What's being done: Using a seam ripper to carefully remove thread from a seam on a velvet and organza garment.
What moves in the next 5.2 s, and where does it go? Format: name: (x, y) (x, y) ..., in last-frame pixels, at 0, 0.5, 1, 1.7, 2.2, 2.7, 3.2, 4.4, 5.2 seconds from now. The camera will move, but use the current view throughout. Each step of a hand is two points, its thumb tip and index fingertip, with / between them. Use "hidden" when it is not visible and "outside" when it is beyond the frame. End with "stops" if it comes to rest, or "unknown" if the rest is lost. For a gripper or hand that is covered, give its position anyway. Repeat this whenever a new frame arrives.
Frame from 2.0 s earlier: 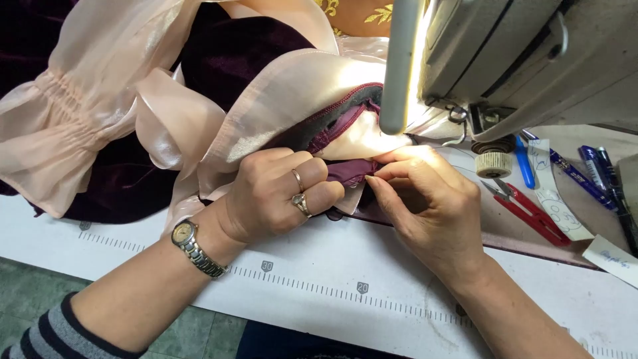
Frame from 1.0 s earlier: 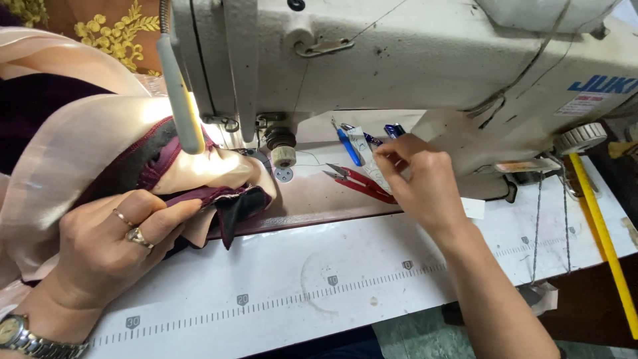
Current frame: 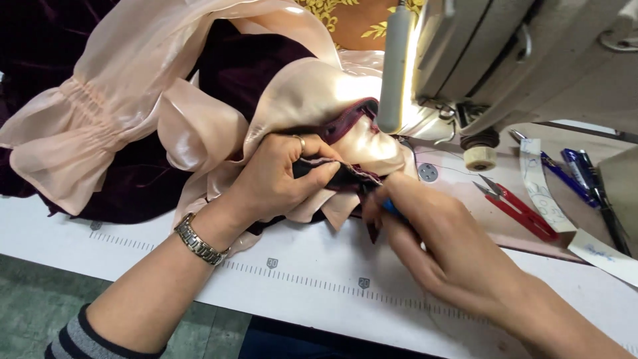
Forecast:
blue seam ripper: (390, 205) (394, 184) (406, 188) (404, 196) (398, 199) (400, 197) (397, 201) (409, 198) (407, 199)
burgundy velvet and pink organza garment: (224, 120) (245, 122) (240, 121) (239, 122) (238, 122) stops
left hand: (333, 167)/(342, 168) (344, 154)/(344, 170) (355, 167)/(351, 174) (350, 181)/(352, 167) (347, 167)/(360, 167) (356, 164)/(352, 174) (351, 147)/(313, 179) (364, 185)/(356, 165) (346, 161)/(347, 181)
right hand: (390, 214)/(374, 226) (385, 186)/(370, 181) (374, 190)/(372, 182) (381, 178)/(380, 172) (372, 180)/(370, 174) (375, 178)/(373, 172) (372, 185)/(370, 176) (377, 177)/(375, 167) (381, 184)/(367, 170)

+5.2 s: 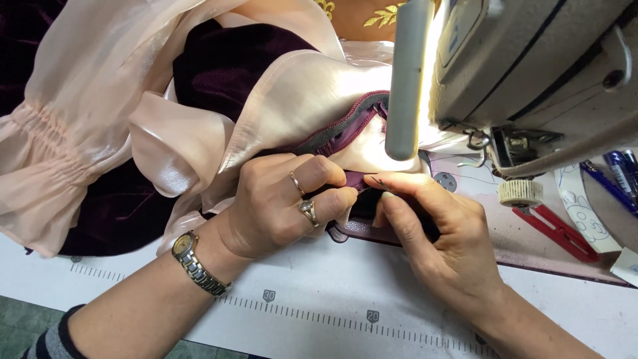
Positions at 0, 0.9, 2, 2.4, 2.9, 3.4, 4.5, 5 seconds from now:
left hand: (344, 175)/(345, 199) (341, 186)/(352, 195) (341, 174)/(344, 206) (344, 175)/(347, 204) (345, 177)/(346, 204) (342, 178)/(346, 204) (358, 180)/(349, 173) (356, 180)/(353, 190)
right hand: (388, 199)/(370, 180) (382, 205)/(376, 190) (379, 209)/(373, 196) (379, 209)/(374, 194) (375, 209)/(372, 194) (374, 210)/(374, 193) (378, 200)/(365, 169) (376, 193)/(362, 183)

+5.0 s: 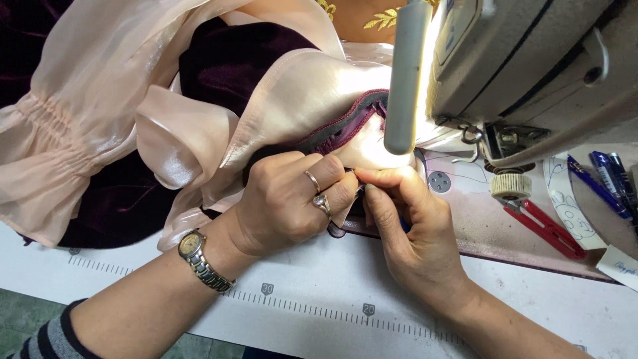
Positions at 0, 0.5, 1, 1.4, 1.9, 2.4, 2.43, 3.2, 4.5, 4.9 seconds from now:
blue seam ripper: (401, 217) (400, 218) (422, 204) (411, 204) (410, 203) (413, 199) (413, 198) (414, 200) (410, 200) (410, 206)
left hand: (352, 176)/(349, 186) (350, 181)/(351, 191) (357, 196)/(349, 185) (344, 188)/(352, 186) (337, 173)/(359, 174) (351, 180)/(348, 192) (350, 178)/(348, 192) (350, 173)/(335, 194) (344, 173)/(359, 155) (350, 181)/(363, 176)
right hand: (371, 190)/(358, 181) (370, 188)/(361, 183) (389, 193)/(391, 182) (379, 194)/(372, 179) (379, 195)/(377, 188) (380, 189)/(382, 178) (380, 189)/(382, 177) (382, 189)/(375, 176) (376, 188)/(377, 174) (371, 195)/(378, 179)

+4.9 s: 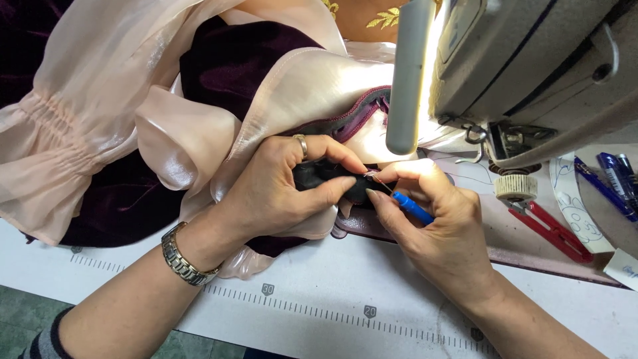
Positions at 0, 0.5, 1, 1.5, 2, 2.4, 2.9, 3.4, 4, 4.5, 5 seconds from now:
blue seam ripper: (410, 205) (403, 204) (405, 198) (408, 197) (402, 203) (412, 201) (414, 202) (418, 205) (405, 218) (407, 213) (425, 226)
left hand: (350, 180)/(362, 175) (344, 177)/(362, 174) (345, 182)/(362, 175) (346, 172)/(364, 175) (350, 184)/(362, 178) (342, 203)/(360, 182) (317, 190)/(360, 185) (358, 197)/(353, 194) (354, 216)/(349, 206) (354, 186)/(355, 188) (342, 182)/(333, 201)
right hand: (371, 195)/(379, 178) (356, 207)/(372, 174) (375, 185)/(372, 178) (378, 187)/(374, 179) (348, 217)/(369, 189) (382, 192)/(376, 192) (382, 193)/(376, 189) (383, 194)/(377, 187) (372, 209)/(374, 203) (380, 197)/(380, 187) (391, 201)/(376, 190)

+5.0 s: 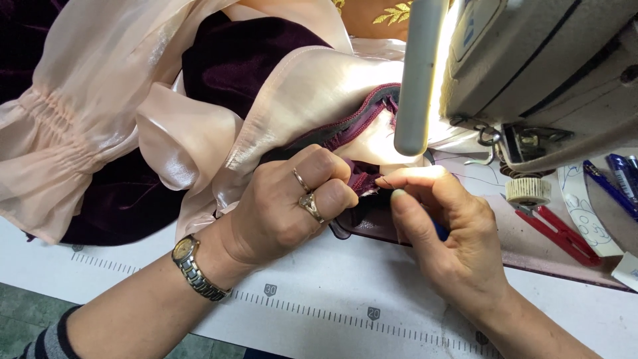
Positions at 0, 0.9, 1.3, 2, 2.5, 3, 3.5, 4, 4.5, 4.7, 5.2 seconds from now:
left hand: (349, 177)/(341, 196) (353, 185)/(362, 191) (354, 184)/(370, 187) (350, 186)/(361, 196) (351, 189)/(364, 188) (351, 186)/(362, 193) (355, 195)/(354, 191) (350, 182)/(358, 196) stops
right hand: (398, 198)/(383, 186) (397, 202)/(385, 188) (401, 200)/(388, 187) (391, 207)/(378, 193) (390, 206)/(377, 194) (393, 205)/(383, 193) (390, 207)/(380, 197) (390, 208)/(379, 201) (390, 208)/(382, 197) (388, 211)/(377, 201) (391, 207)/(386, 196)

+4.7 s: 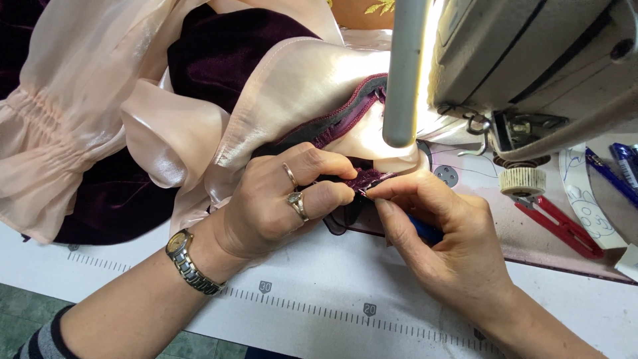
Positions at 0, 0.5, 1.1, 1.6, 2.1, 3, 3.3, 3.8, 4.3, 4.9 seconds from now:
blue seam ripper: (422, 228) (426, 227) (426, 227) (415, 197) (420, 197) (415, 205) (410, 204) (417, 204) (412, 211) (418, 201)
left hand: (341, 181)/(348, 192) (341, 182)/(345, 193) (345, 185)/(338, 193) (357, 184)/(357, 158) (337, 190)/(325, 207) (320, 230)/(361, 184) (355, 263)/(353, 173) (338, 191)/(346, 179) (357, 190)/(354, 177) (354, 192)/(357, 173)
right hand: (381, 208)/(370, 198) (385, 204)/(379, 193) (387, 205)/(378, 193) (388, 184)/(389, 175) (392, 181)/(390, 177) (385, 191)/(385, 182) (383, 192)/(384, 182) (388, 183)/(390, 177) (377, 194)/(379, 178) (385, 192)/(376, 172)

